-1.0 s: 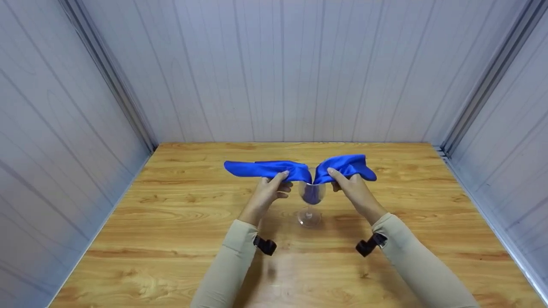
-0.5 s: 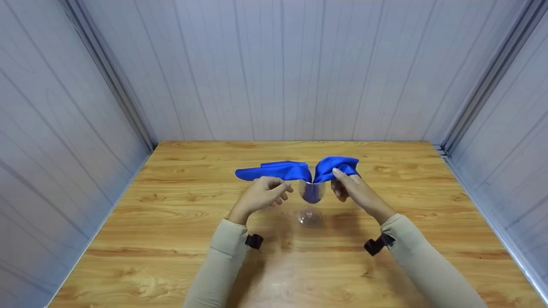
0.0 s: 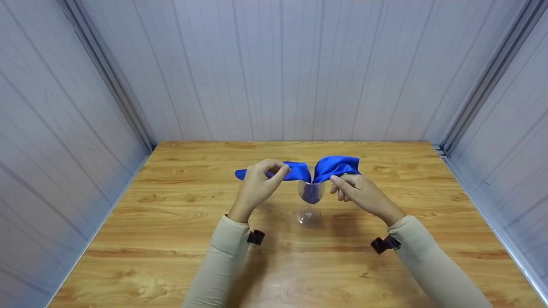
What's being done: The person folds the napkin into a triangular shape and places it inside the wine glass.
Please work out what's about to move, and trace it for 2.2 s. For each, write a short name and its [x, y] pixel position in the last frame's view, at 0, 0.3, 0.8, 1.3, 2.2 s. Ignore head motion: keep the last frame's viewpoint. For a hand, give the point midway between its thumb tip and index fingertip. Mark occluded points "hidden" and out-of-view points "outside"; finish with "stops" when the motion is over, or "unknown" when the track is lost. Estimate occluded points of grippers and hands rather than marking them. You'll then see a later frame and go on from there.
left hand: [286, 168] [289, 166] [290, 170] [297, 176] [299, 180]

